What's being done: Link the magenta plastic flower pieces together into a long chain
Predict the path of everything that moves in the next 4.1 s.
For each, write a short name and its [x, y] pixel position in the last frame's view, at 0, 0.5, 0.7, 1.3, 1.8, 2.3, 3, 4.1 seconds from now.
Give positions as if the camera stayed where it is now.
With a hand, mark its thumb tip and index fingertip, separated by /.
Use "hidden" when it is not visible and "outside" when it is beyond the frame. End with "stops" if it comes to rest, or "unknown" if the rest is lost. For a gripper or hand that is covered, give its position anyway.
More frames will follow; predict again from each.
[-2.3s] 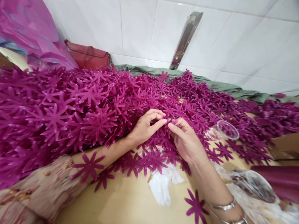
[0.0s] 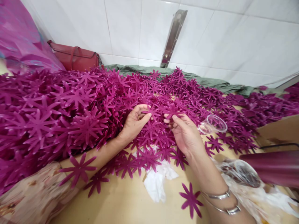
magenta plastic flower piece: [172, 112] [162, 114] [160, 116] hidden hidden hidden hidden hidden
left hand: [152, 115]/[148, 109] [158, 121]/[157, 109] [155, 117]/[154, 117] [150, 114]/[147, 102] [146, 111]/[149, 104] [150, 115]/[157, 113] [150, 113]/[149, 112] [156, 116]/[154, 121]
right hand: [172, 115]/[175, 115] [168, 117]/[172, 121] [165, 118]/[171, 123] [150, 129]/[155, 124] [178, 117]/[181, 108] [155, 127]/[154, 122] [173, 115]/[175, 106] [165, 120]/[171, 124]

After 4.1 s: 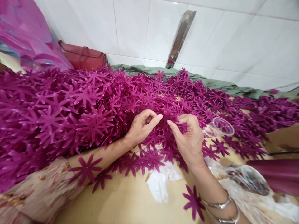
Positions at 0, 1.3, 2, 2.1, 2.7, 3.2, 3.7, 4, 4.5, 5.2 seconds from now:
magenta plastic flower piece: [169, 116] [183, 119] [169, 116] [168, 116] [166, 117] [161, 114] hidden hidden hidden hidden
left hand: [161, 117]/[158, 122] [157, 110]/[155, 113] [157, 114]/[161, 111] [159, 116]/[162, 112] [163, 121]/[162, 121] [156, 111]/[152, 113] [152, 111]/[150, 106] [152, 112]/[152, 103] [152, 111]/[152, 103] [148, 109]/[148, 102]
right hand: [170, 121]/[176, 125] [199, 110]/[188, 112] [175, 117]/[180, 114] [174, 118]/[180, 116] [166, 121]/[172, 119] [191, 113]/[191, 112] [160, 134]/[159, 135] [171, 121]/[169, 122] [163, 139]/[164, 135] [183, 113]/[182, 110]

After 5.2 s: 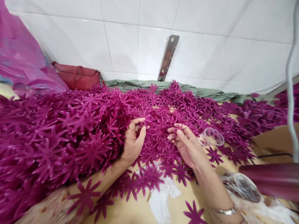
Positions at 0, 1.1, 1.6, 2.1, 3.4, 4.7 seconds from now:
magenta plastic flower piece: hidden [169, 132] [162, 132] [167, 132] [152, 161] [170, 159]
left hand: [144, 127]/[144, 120] [149, 131]/[148, 122] [157, 135]/[156, 133] [169, 136]/[165, 134] [152, 169]/[148, 169] [141, 158]/[135, 148]
right hand: [177, 130]/[175, 126] [168, 134]/[169, 142] [167, 136]/[170, 125] [169, 133]/[171, 126] [158, 161]/[161, 145] [181, 152]/[173, 146]

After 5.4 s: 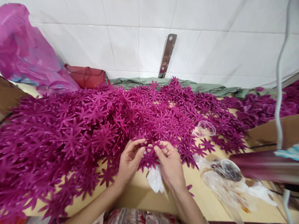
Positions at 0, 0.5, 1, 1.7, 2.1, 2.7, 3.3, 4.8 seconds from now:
magenta plastic flower piece: [153, 146] [148, 147] [160, 141] hidden hidden hidden hidden hidden
left hand: [143, 148]/[145, 141] [143, 148]/[146, 147] [136, 142]/[136, 142] [140, 145]/[140, 147] [141, 147]/[141, 148] [141, 147]/[143, 144] [143, 148]/[144, 149] [146, 150]/[146, 148]
right hand: [154, 145]/[156, 143] [149, 148]/[151, 148] [161, 141]/[162, 141] [157, 144]/[158, 153] [154, 149]/[152, 141] [156, 146]/[156, 151] [150, 153]/[146, 152] [149, 151]/[148, 149]

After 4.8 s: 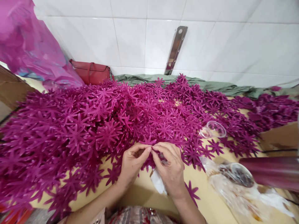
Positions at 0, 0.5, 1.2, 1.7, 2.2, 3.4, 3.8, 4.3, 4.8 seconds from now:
magenta plastic flower piece: [150, 143] [151, 144] [151, 143] [151, 143] [156, 145] [152, 143] [152, 143] [152, 142] [171, 144]
left hand: [151, 149]/[151, 148] [151, 149]/[152, 148] [151, 148]/[152, 148] [150, 148]/[152, 149] [151, 148]/[149, 150] [152, 149]/[150, 150] [151, 149]/[151, 147] [151, 149]/[152, 147] [143, 143]/[143, 141]
right hand: [155, 150]/[153, 148] [154, 150]/[154, 148] [155, 149]/[154, 148] [154, 150]/[154, 148] [156, 148]/[161, 138] [156, 148]/[154, 149] [155, 150]/[154, 148] [157, 148]/[155, 148] [178, 141]/[175, 139]

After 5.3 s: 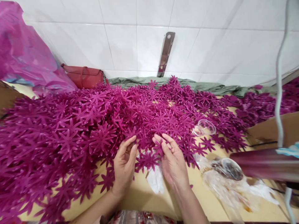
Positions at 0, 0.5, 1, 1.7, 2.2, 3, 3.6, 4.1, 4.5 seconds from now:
magenta plastic flower piece: [160, 148] [153, 150] hidden hidden hidden hidden hidden hidden hidden
magenta plastic flower piece: hidden hidden hidden [150, 147] [147, 148] [147, 151] [161, 143] [156, 146] [152, 147]
left hand: [136, 146]/[135, 138] [148, 153]/[149, 146] [130, 149]/[128, 136] [147, 150]/[145, 145] [147, 150]/[149, 149] [145, 152]/[147, 154] [136, 145]/[136, 147] [140, 145]/[139, 136] [146, 149]/[147, 146]
right hand: [163, 141]/[164, 136] [160, 144]/[158, 134] [169, 144]/[163, 136] [155, 146]/[158, 143] [152, 149]/[149, 146] [151, 152]/[148, 150] [171, 140]/[169, 139] [161, 144]/[160, 140] [156, 146]/[156, 143]

